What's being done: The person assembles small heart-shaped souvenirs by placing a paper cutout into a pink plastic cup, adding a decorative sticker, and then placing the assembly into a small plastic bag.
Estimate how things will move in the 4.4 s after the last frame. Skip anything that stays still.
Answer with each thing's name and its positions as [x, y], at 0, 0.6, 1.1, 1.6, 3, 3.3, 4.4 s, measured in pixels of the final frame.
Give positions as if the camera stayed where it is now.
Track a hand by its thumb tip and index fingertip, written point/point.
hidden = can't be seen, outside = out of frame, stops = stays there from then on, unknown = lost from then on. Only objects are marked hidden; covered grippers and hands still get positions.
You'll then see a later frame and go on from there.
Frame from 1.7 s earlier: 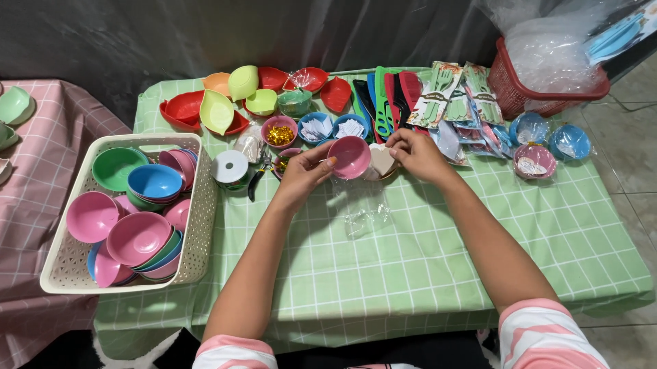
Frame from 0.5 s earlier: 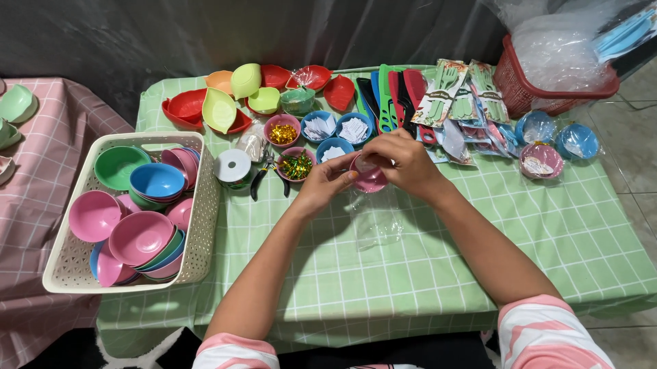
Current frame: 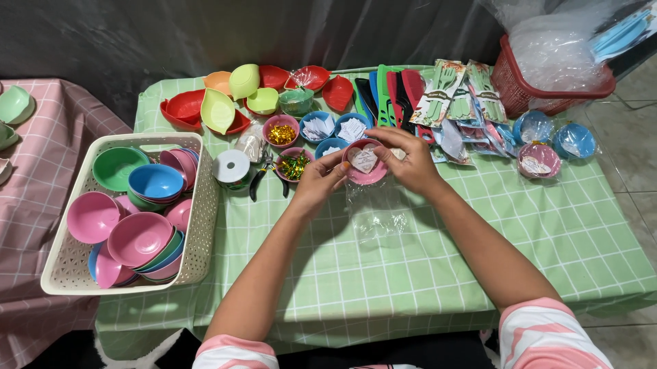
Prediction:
small pink plastic cup: [364, 163] [361, 169] [367, 184] [348, 202] [348, 179] [352, 179] [353, 196]
heart-shaped paper cutout: [362, 160] [360, 166] [367, 183] [348, 199] [349, 181] [352, 181] [352, 197]
small clear plastic bag: [377, 213] [377, 213] [376, 206] [347, 211] [344, 178] [350, 175] [353, 188]
left hand: [352, 163]/[352, 147] [343, 155]/[345, 151] [346, 159]/[341, 164] [339, 155]/[336, 159] [368, 187]/[339, 146] [380, 188]/[342, 145] [360, 165]/[345, 150]
right hand: [373, 148]/[366, 134] [379, 157]/[376, 148] [381, 149]/[381, 156] [359, 183]/[364, 175] [408, 143]/[402, 115] [363, 165]/[360, 145] [362, 166]/[356, 168]

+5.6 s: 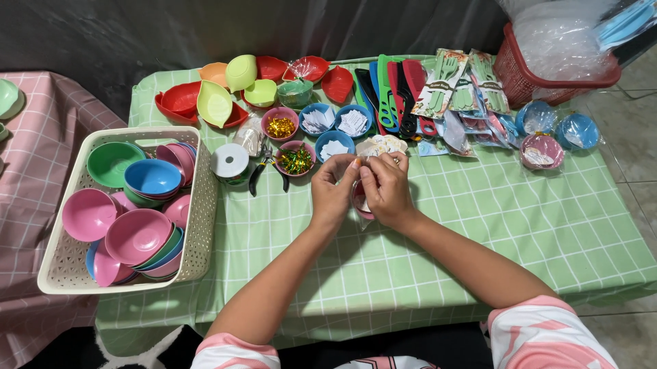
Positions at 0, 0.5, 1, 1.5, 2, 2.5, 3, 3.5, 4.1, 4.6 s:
small pink plastic cup: [363, 200] [366, 201] [367, 198] [367, 192] [370, 192] [368, 190] [371, 192] [373, 188] [375, 191] [360, 181]
heart-shaped paper cutout: [365, 206] [367, 206] hidden hidden hidden hidden hidden [373, 190] [372, 193] [358, 185]
small clear plastic bag: [362, 195] [364, 192] [365, 188] [363, 180] [365, 177] [365, 175] [366, 175] [372, 178] [374, 181] [362, 174]
left hand: [358, 160]/[358, 156] [355, 156]/[350, 144] [360, 162]/[359, 159] [354, 156]/[350, 148] [360, 162]/[354, 156] [368, 170]/[357, 149] [361, 161]/[353, 143] [368, 171]/[377, 154] [372, 171]/[378, 159] [353, 155]/[361, 150]
right hand: [363, 166]/[362, 176] [361, 169]/[363, 176] [366, 165]/[370, 176] [366, 164]/[370, 173] [365, 169]/[370, 176] [362, 176]/[368, 178] [369, 169]/[373, 177] [372, 160]/[361, 159] [386, 151]/[381, 149] [370, 158]/[375, 145]

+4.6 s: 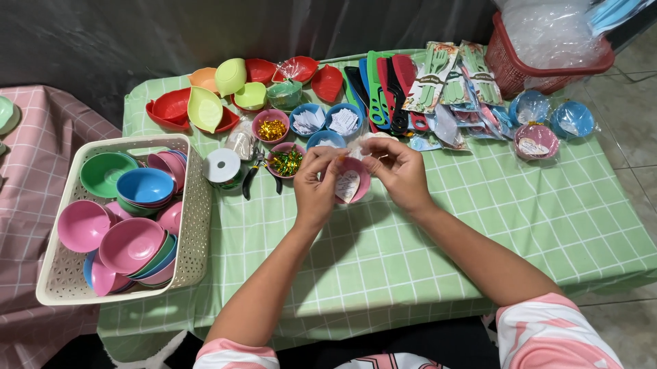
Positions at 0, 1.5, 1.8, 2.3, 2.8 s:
small pink plastic cup: [349, 180] [348, 192] [345, 188] [370, 184] [364, 185]
heart-shaped paper cutout: [347, 184] [349, 195] [346, 191] [369, 188] [363, 188]
small clear plastic bag: [351, 173] [351, 181] [346, 179] [370, 175] [364, 175]
left hand: [341, 155]/[348, 150] [344, 165]/[342, 164] [345, 160]/[341, 163] [366, 156]/[364, 157] [356, 160]/[358, 155]
right hand: [358, 157]/[363, 144] [350, 167]/[358, 172] [350, 168]/[355, 160] [373, 153]/[373, 158] [366, 156]/[368, 158]

